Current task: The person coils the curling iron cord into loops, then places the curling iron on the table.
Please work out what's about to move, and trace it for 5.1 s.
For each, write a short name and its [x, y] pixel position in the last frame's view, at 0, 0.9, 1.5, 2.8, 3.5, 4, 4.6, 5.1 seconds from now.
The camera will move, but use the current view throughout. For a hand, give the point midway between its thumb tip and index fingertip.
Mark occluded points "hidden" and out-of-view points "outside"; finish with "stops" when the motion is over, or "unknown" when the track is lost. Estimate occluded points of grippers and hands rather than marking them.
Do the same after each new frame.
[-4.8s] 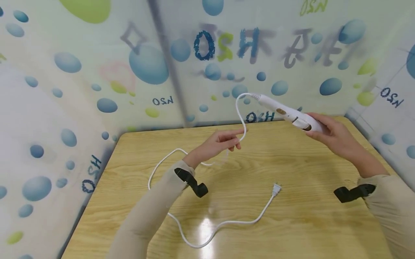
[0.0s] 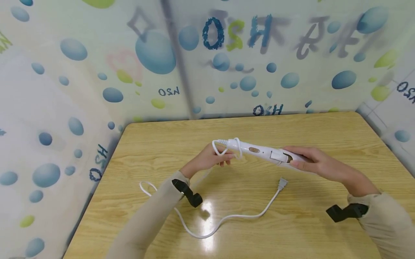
white curling iron with cord: [272, 155] [267, 170] [270, 151] [265, 175] [264, 175] [260, 167] [270, 152] [269, 150]
left hand: [229, 157] [228, 148] [235, 153] [228, 160] [228, 152] [227, 155] [227, 155] [233, 159]
right hand: [283, 155] [276, 169] [282, 154] [278, 171] [275, 173] [270, 167] [282, 155] [283, 154]

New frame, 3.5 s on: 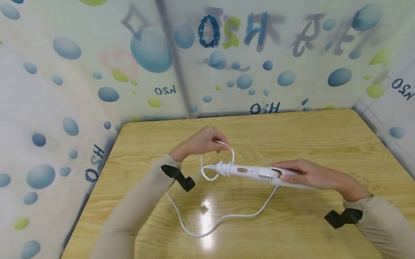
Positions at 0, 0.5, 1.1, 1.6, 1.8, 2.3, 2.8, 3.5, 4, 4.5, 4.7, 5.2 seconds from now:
white curling iron with cord: [261, 173] [257, 166] [267, 150] [266, 149] [265, 152] [267, 162] [263, 178] [258, 186] [255, 168] [255, 156] [255, 154] [253, 157]
left hand: [225, 151] [224, 154] [224, 154] [230, 158] [230, 158] [219, 161] [212, 159] [213, 154] [213, 160] [220, 169] [218, 168] [216, 164]
right hand: [272, 171] [267, 165] [279, 153] [280, 152] [280, 154] [281, 163] [278, 175] [268, 181] [264, 167] [266, 158] stops

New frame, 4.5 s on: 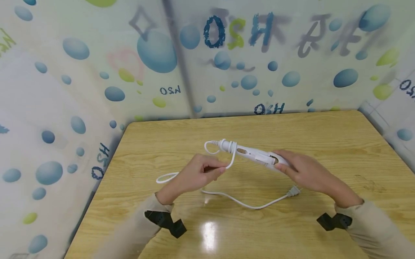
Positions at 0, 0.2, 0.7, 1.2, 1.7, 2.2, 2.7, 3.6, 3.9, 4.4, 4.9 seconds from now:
white curling iron with cord: [259, 156] [260, 153] [257, 157] [263, 161] [267, 169] [264, 182] [258, 182] [264, 147] [263, 145] [263, 162] [268, 158]
left hand: [224, 169] [222, 167] [220, 163] [220, 163] [222, 160] [219, 154] [223, 155] [225, 160] [226, 160] [218, 165] [215, 165]
right hand: [270, 158] [270, 157] [269, 159] [277, 160] [282, 168] [277, 178] [267, 179] [275, 154] [275, 153] [274, 163] [280, 159]

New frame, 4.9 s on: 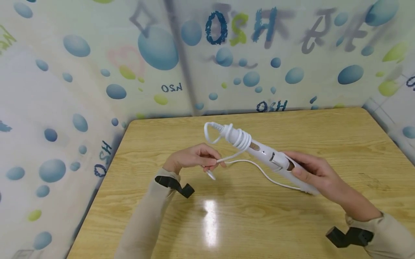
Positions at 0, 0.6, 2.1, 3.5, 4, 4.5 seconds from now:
white curling iron with cord: [271, 158] [265, 172] [259, 154] [258, 164] [265, 156] [263, 162]
left hand: [217, 164] [215, 152] [225, 162] [228, 169] [226, 160] [217, 170]
right hand: [283, 158] [279, 172] [268, 160] [270, 167] [274, 160] [276, 161]

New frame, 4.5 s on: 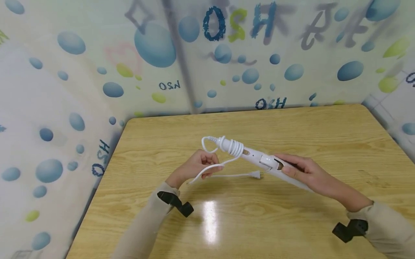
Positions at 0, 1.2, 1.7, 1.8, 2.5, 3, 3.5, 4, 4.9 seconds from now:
white curling iron with cord: [263, 160] [261, 168] [257, 181] [255, 184] [258, 173] [260, 156] [266, 154] [263, 157] [274, 148]
right hand: [275, 160] [276, 165] [270, 178] [269, 180] [268, 173] [273, 160] [280, 156] [279, 157] [288, 150]

